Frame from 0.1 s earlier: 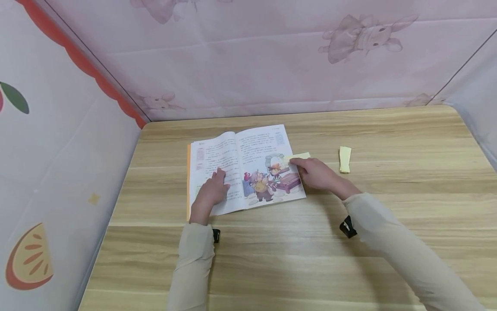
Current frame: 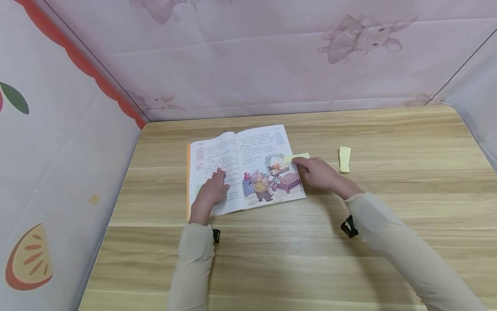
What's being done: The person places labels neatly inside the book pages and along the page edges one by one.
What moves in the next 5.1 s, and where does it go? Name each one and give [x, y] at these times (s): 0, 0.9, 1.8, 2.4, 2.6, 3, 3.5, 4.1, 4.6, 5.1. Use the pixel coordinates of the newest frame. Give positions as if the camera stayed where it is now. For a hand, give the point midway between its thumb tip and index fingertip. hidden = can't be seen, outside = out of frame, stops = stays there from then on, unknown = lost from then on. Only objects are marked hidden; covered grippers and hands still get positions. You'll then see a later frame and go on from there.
right hand: [293, 164] [317, 151] [342, 153] [340, 160] stops

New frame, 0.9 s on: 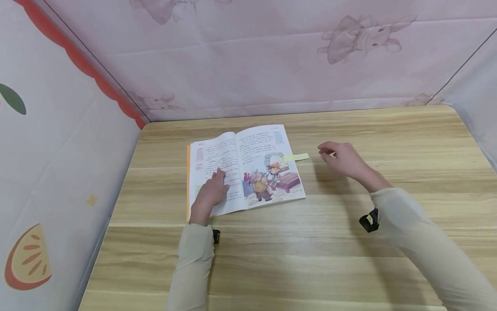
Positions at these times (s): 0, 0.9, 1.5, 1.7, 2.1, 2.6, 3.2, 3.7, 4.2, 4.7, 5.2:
right hand: [317, 151] [342, 153] [340, 160] stops

